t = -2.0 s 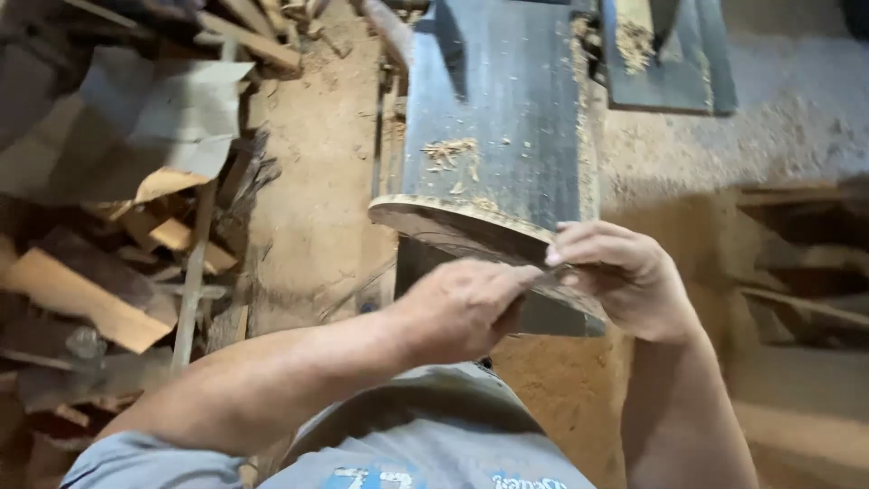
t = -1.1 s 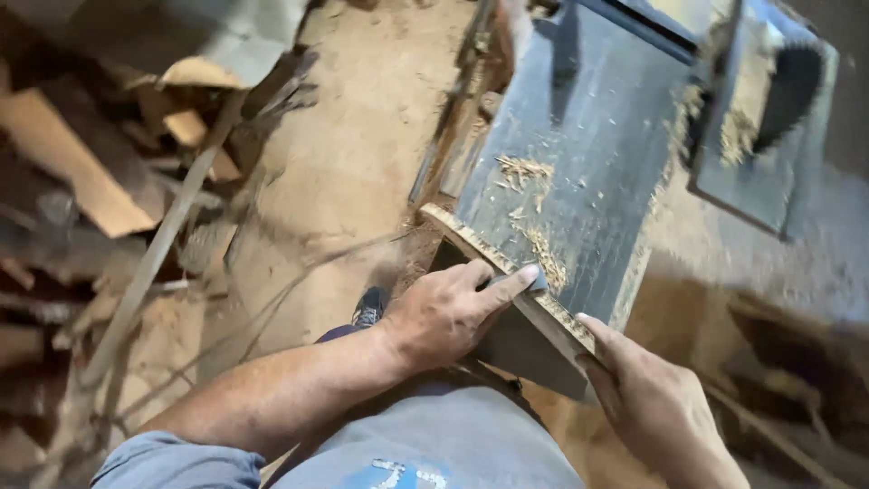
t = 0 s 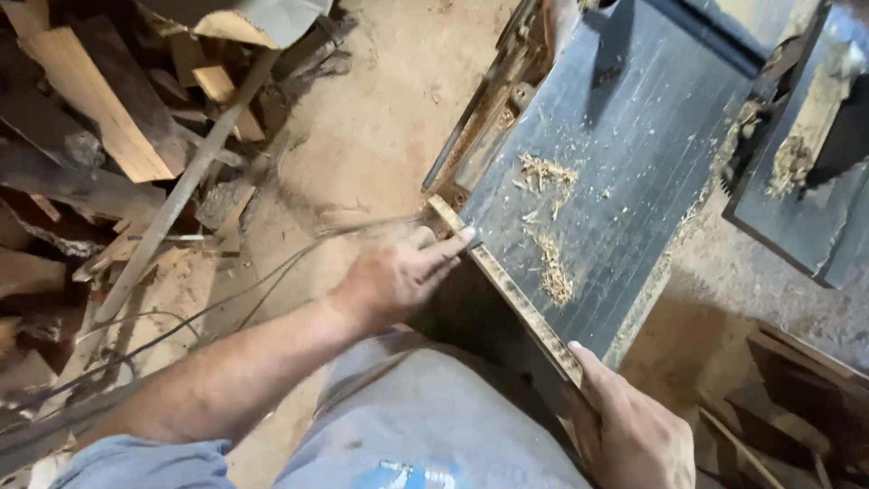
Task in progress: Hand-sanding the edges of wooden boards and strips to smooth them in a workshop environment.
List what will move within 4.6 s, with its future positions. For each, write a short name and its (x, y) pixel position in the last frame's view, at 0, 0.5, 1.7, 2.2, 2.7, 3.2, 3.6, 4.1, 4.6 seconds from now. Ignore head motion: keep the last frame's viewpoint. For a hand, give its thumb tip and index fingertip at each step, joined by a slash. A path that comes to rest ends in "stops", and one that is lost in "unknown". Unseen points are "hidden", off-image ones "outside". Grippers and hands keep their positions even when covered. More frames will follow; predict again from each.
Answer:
round dark wooden board: (516, 302) (527, 313) (522, 294) (518, 297) (512, 302) (505, 308) (520, 305) (556, 344) (571, 365)
blue-grey sandpaper piece: (471, 239) (547, 320) (450, 207) (431, 198) (422, 191) (475, 256) (480, 240) (537, 319) (608, 373)
left hand: (458, 276)/(486, 250) (483, 315)/(536, 305) (430, 232)/(453, 213) (415, 208)/(431, 198) (414, 210)/(432, 194) (449, 267)/(472, 251) (458, 278)/(493, 262) (504, 324)/(537, 308) (566, 375)/(608, 356)
right hand: (570, 388)/(579, 349) (568, 399)/(583, 351) (588, 421)/(594, 357) unknown

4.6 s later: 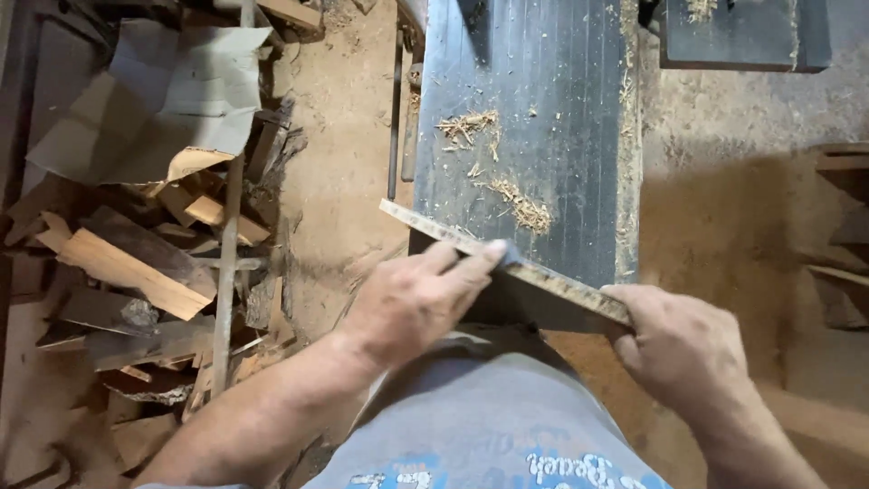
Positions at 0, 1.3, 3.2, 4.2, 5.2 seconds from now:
round dark wooden board: (523, 272) (557, 290) (594, 295) (594, 304) (544, 290)
blue-grey sandpaper piece: (506, 255) (559, 300) (611, 293) (638, 338) (593, 305)
left hand: (475, 275)/(496, 240) (523, 329)/(547, 296) (565, 326)/(594, 281) (622, 369)/(634, 325) (556, 321)/(598, 280)
right hand: (625, 328)/(608, 295) (604, 328)/(591, 295) (650, 338)/(635, 306) (667, 346)/(644, 309) (596, 311)/(606, 297)

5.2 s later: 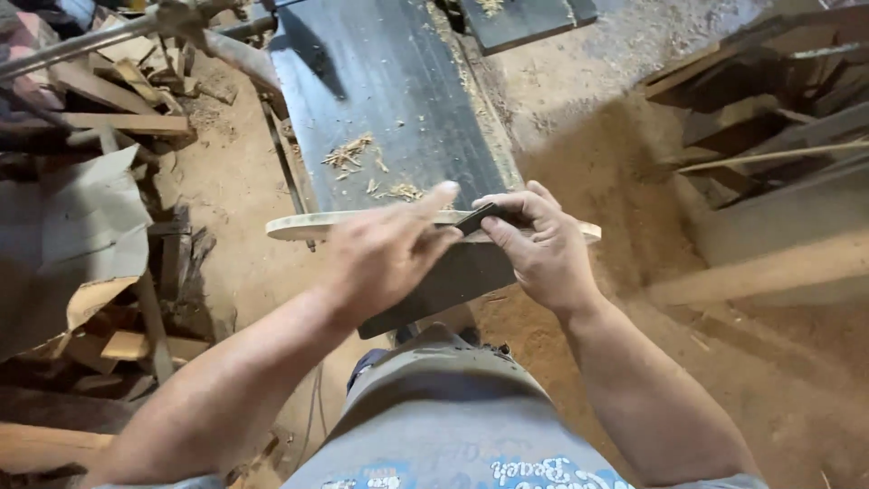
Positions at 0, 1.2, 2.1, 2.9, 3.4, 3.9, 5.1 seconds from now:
round dark wooden board: (434, 224) (464, 223) (476, 225) (480, 220) (483, 209) (483, 211) (463, 213)
blue-grey sandpaper piece: (475, 219) (530, 220) (532, 225) (569, 220) (535, 208) (580, 207) (472, 203)
left hand: (449, 239)/(457, 188) (415, 235)/(429, 216) (430, 235)/(427, 220) (428, 229)/(414, 221) (424, 222)/(419, 213) (417, 225)/(423, 211) (403, 236)/(412, 219)
right hand: (479, 222)/(481, 208) (514, 240)/(522, 222) (550, 257)/(546, 241) (558, 237)/(568, 210) (539, 239)/(548, 210) (559, 245)/(563, 231) (482, 245)/(486, 214)

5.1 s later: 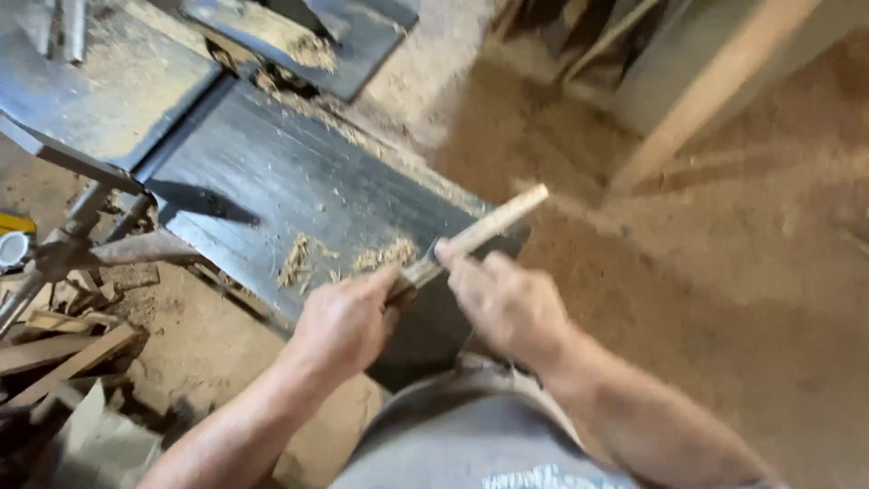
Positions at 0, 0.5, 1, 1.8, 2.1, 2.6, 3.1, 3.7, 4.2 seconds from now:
round dark wooden board: (434, 262) (445, 253) (451, 244) (460, 249) (469, 251) (491, 251) (492, 255) (486, 261) (498, 258)
blue-grey sandpaper piece: (437, 253) (526, 189) (482, 216) (559, 176) (578, 171) (557, 198) (574, 187) stops
left hand: (399, 317)/(396, 297) (409, 304)/(388, 305) (397, 306)/(395, 291) (409, 301)/(402, 276) (417, 302)/(405, 276) (440, 298)/(429, 270) (435, 308)/(427, 275) (422, 310)/(415, 276) (428, 317)/(438, 271)
right hand: (470, 282)/(455, 254) (525, 233)/(523, 221) (505, 249)/(495, 227) (570, 192)/(557, 177) (588, 177)/(564, 175) (578, 199)/(561, 187) (580, 194)/(566, 185) (576, 199)/(563, 189) (585, 196)/(570, 190)

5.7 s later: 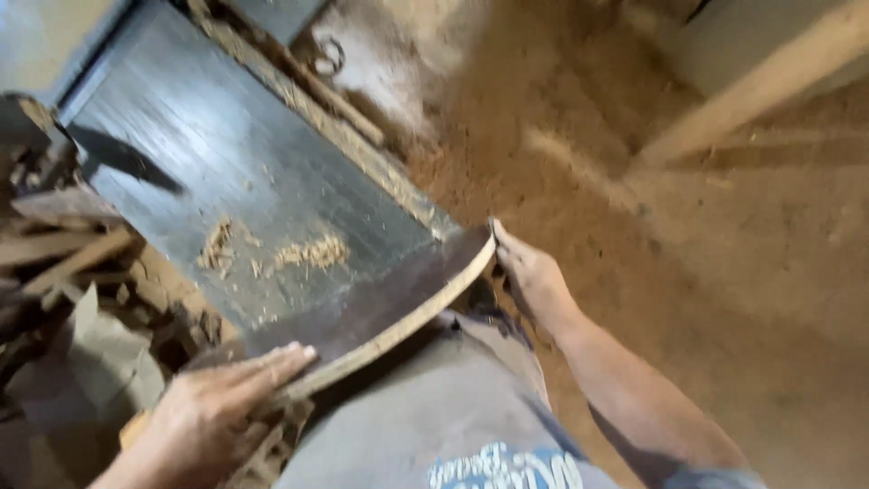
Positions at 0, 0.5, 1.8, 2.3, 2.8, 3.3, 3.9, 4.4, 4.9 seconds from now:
round dark wooden board: (356, 319) (375, 319) (360, 312) (354, 300) (332, 319) (308, 331) (356, 317) (380, 308) (349, 303)
blue-grey sandpaper piece: (493, 227) (500, 223) (496, 231) (440, 251) (463, 251) (370, 299) (510, 275) (488, 233) (479, 220)
left hand: (298, 417)/(312, 356) (286, 409)/(306, 348) (272, 384)/(296, 325) (265, 376)/(289, 319) (258, 375)/(276, 319) (246, 392)/(255, 342) (269, 374)/(267, 307) (334, 343)/(333, 303) (331, 325)/(321, 309)
right hand: (502, 254)/(491, 226) (508, 244)/(499, 222) (502, 259)/(490, 226) (456, 293)/(449, 255) (459, 280)/(455, 245) (382, 334)/(372, 306) (511, 288)/(511, 255) (495, 231)/(487, 228) (478, 220)/(472, 218)

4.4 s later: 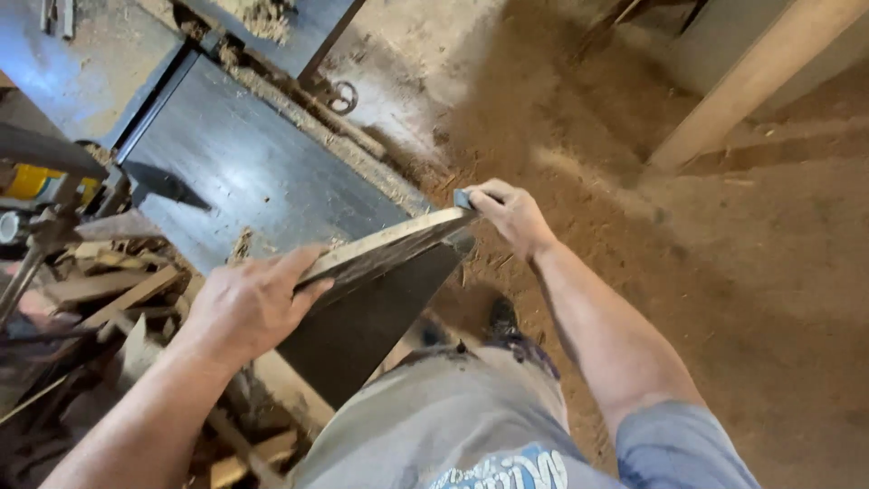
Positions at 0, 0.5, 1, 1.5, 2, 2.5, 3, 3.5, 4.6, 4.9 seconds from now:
round dark wooden board: (360, 258) (332, 255) (280, 274) (223, 303) (217, 311) (227, 312) (201, 342) (191, 343) (302, 271) (318, 266)
blue-grey sandpaper piece: (466, 200) (459, 193) (388, 219) (345, 237) (351, 236) (311, 254) (248, 290) (220, 299) (343, 202) (414, 109)
left hand: (317, 285)/(318, 255) (316, 272)/(308, 262) (310, 268)/(309, 257) (281, 265)/(289, 280) (288, 280)/(284, 289) (230, 324)/(212, 318) (224, 334)/(196, 336) (218, 324)/(197, 332) (230, 316)/(212, 314) (232, 321)/(222, 308)
right hand: (471, 197)/(465, 196) (458, 192)/(453, 191) (389, 217)/(388, 212) (340, 236)/(347, 231) (341, 234)/(350, 231) (314, 251)/(321, 246) (250, 282)/(258, 283) (227, 293)/(225, 292) (362, 178)/(364, 183) (428, 88)/(441, 116)

